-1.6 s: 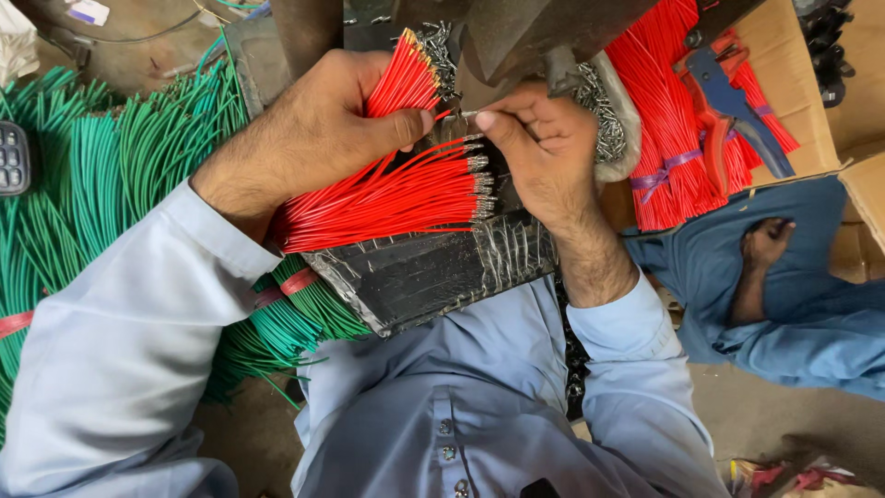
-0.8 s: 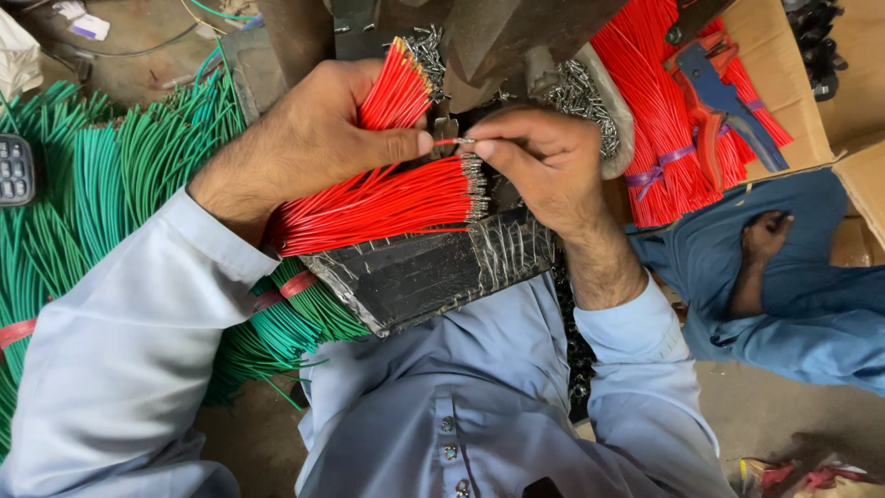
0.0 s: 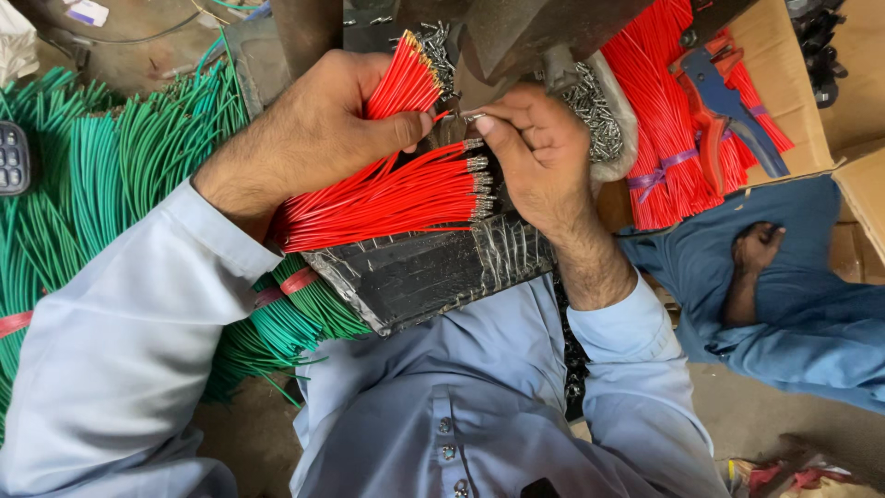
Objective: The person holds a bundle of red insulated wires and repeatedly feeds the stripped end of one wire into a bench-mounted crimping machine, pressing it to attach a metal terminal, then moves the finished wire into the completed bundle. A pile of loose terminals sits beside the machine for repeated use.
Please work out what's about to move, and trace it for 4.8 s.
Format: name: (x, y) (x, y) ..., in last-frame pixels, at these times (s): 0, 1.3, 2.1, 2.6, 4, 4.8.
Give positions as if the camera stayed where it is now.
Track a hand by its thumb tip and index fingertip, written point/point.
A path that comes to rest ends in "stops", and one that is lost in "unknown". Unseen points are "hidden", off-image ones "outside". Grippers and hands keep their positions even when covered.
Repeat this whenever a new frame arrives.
bundle of red wires: (401, 91) outside outside hidden (873, 69) (847, 86)
small metal terminal: hidden (874, 112) outside outside hidden hidden
left hand: (424, 124)/(424, 116) outside outside unknown
right hand: (488, 122)/(488, 110) outside outside outside (845, 126)/(835, 122) (865, 200)/(870, 179)

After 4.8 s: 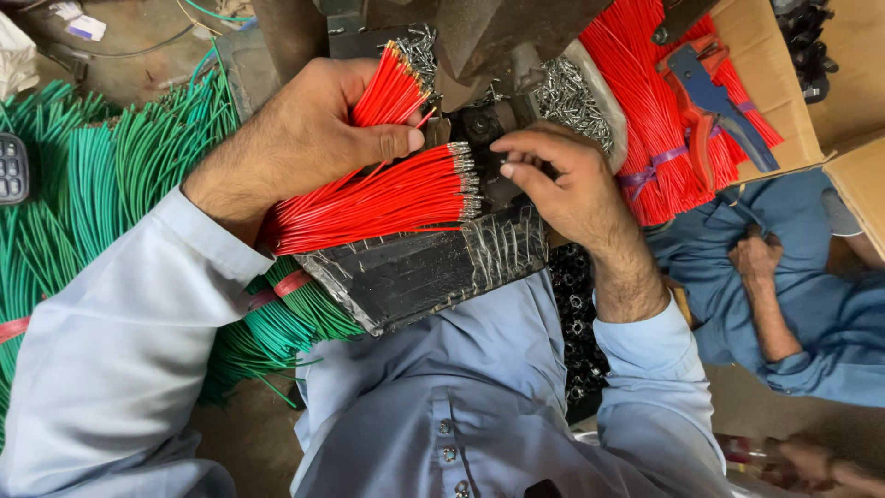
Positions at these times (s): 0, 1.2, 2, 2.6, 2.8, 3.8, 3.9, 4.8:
bundle of red wires: (386, 95) (384, 85) (378, 84) (376, 79) (388, 96) (379, 90) stops
left hand: (419, 139)/(414, 126) (420, 125)/(411, 116) (406, 118)/(404, 116) (407, 114)/(402, 112) (413, 142)/(407, 111) (408, 126)/(403, 121) (408, 122)/(405, 123) (409, 124)/(409, 117)
right hand: (510, 168)/(506, 153) (477, 134)/(470, 125) (462, 113)/(460, 103) (455, 117)/(451, 110) (516, 115)/(510, 103) (532, 174)/(508, 161) (538, 160)/(519, 151) (502, 114)/(499, 101)

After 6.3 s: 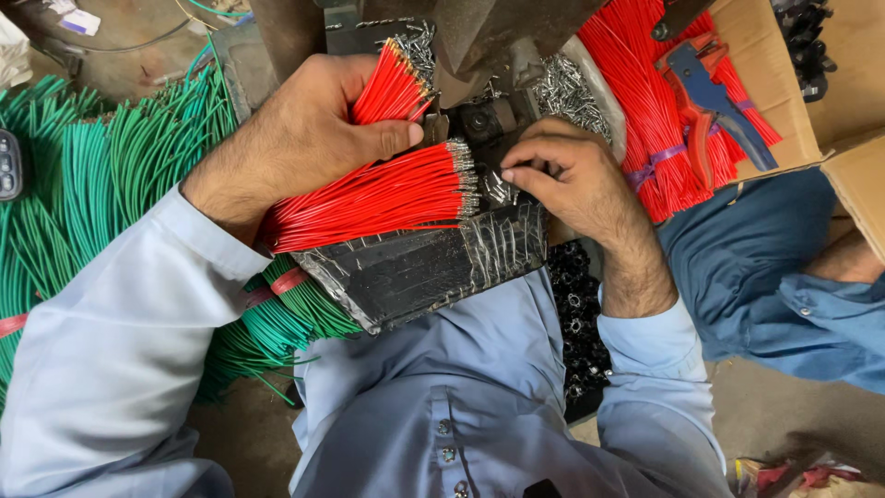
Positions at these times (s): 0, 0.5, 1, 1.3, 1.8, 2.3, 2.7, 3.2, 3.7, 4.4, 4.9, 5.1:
bundle of red wires: (387, 93) (385, 95) (387, 102) (385, 102) (388, 108) (384, 100) (382, 101) (379, 103) (386, 113) (380, 106) stops
small metal terminal: hidden (463, 112) (442, 115) hidden hidden hidden hidden hidden hidden hidden hidden hidden
left hand: (421, 134)/(415, 120) (412, 132)/(410, 125) (411, 142)/(413, 121) (407, 141)/(413, 121) (420, 151)/(411, 126) (417, 142)/(416, 123) (409, 133)/(412, 120) (403, 136)/(406, 126) (421, 158)/(412, 127) (410, 139)/(410, 126) (403, 134)/(406, 119) (400, 136)/(401, 121)
right hand: (511, 173)/(509, 164) (478, 123)/(476, 106) (454, 120)/(455, 116) (455, 116)/(455, 114) (500, 158)/(492, 146) (507, 149)/(507, 138) (463, 121)/(463, 116) (455, 119)/(457, 118) (488, 163)/(482, 153) (482, 128)/(475, 115) (451, 126)/(452, 122) (452, 124)/(453, 121)

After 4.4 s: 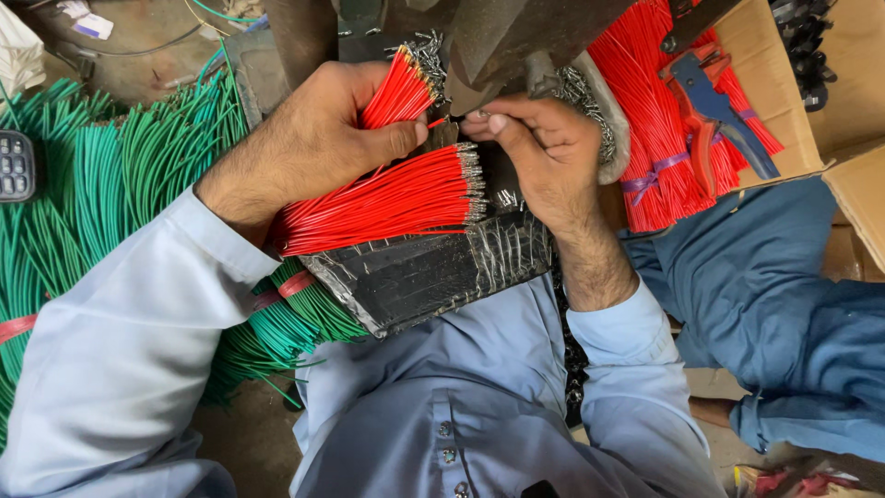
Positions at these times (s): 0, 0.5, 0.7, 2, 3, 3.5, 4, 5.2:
small metal terminal: hidden hidden hidden hidden hidden hidden (493, 141) (443, 119)
left hand: (423, 133)/(423, 121) (416, 128)/(419, 114) (413, 130)/(413, 116) (426, 141)/(425, 124) (408, 129)/(417, 113) (426, 138)/(422, 130) (425, 142)/(422, 128) (409, 132)/(406, 130)
right hand: (494, 127)/(487, 113) (462, 124)/(463, 120) (463, 121)/(465, 118) (507, 136)/(506, 119) (460, 118)/(459, 117) (520, 182)/(518, 160) (502, 150)/(500, 138) (465, 138)/(461, 125)

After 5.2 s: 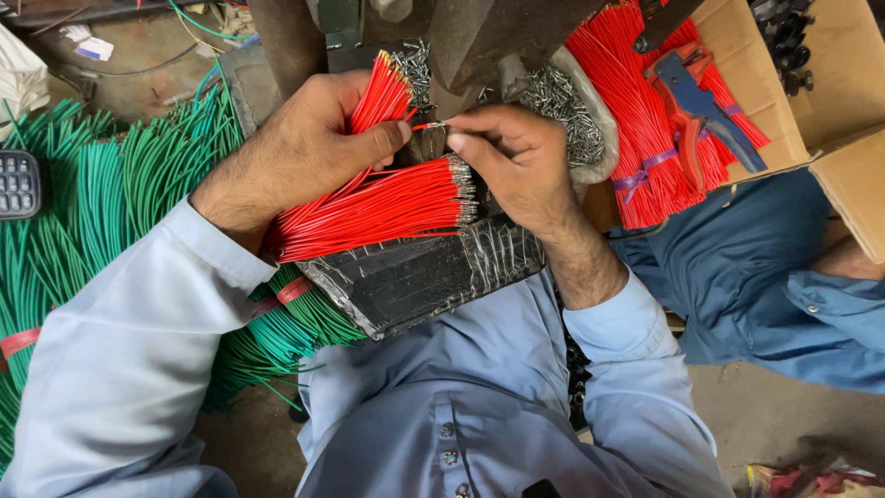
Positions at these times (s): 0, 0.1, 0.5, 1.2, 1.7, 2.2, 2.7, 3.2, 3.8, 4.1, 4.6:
small metal terminal: (437, 125) (455, 149) hidden hidden hidden hidden hidden hidden hidden hidden hidden
small metal terminal: hidden hidden (496, 197) (452, 125) (448, 123) (441, 125) (445, 125) stops
left hand: (404, 138)/(402, 135) (413, 150)/(411, 132) (416, 141)/(413, 128) (407, 136)/(407, 128) (407, 137)/(409, 123) (407, 140)/(412, 123) (411, 137)/(413, 124) (411, 139)/(416, 123) (413, 141)/(418, 125) stops
right hand: (459, 142)/(454, 130) (484, 158)/(476, 149) (502, 200)/(509, 186) (467, 130)/(466, 120) (467, 123)/(467, 116) (453, 129)/(456, 128) (457, 130)/(458, 125) stops

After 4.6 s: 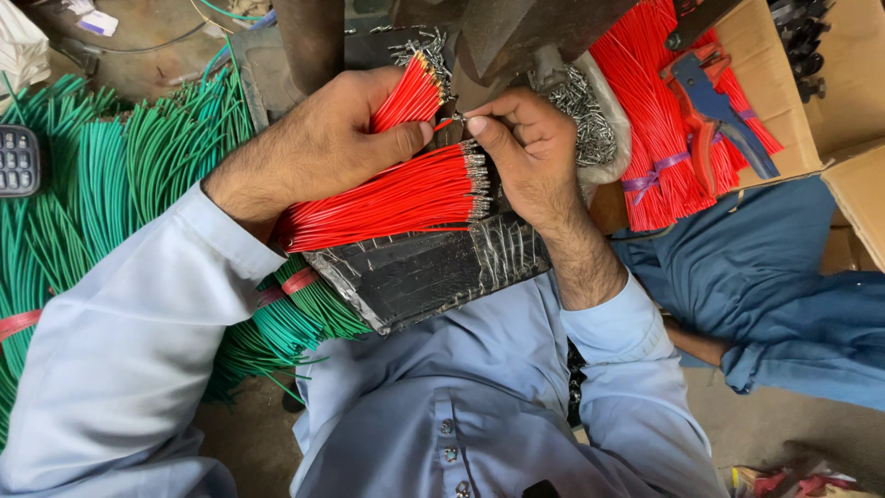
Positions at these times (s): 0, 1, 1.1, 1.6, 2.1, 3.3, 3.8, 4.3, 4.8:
bundle of red wires: (408, 101) (413, 102) (413, 102) (412, 104) (410, 102) (399, 91) (401, 92) (390, 87) (396, 96)
left hand: (429, 135)/(437, 117) (431, 136)/(436, 120) (433, 135)/(438, 119) (430, 137)/(435, 120) (429, 136)/(432, 122) (420, 120)/(422, 110) (419, 123)/(421, 113) (415, 119)/(417, 113) (420, 134)/(416, 126)
right hand: (475, 121)/(473, 115) (479, 120)/(477, 114) (479, 121)/(477, 114) (478, 121)/(477, 115) (476, 123)/(475, 113) (474, 115)/(472, 112) (467, 116)/(467, 113) (466, 119)/(463, 112) (560, 139)/(556, 113)

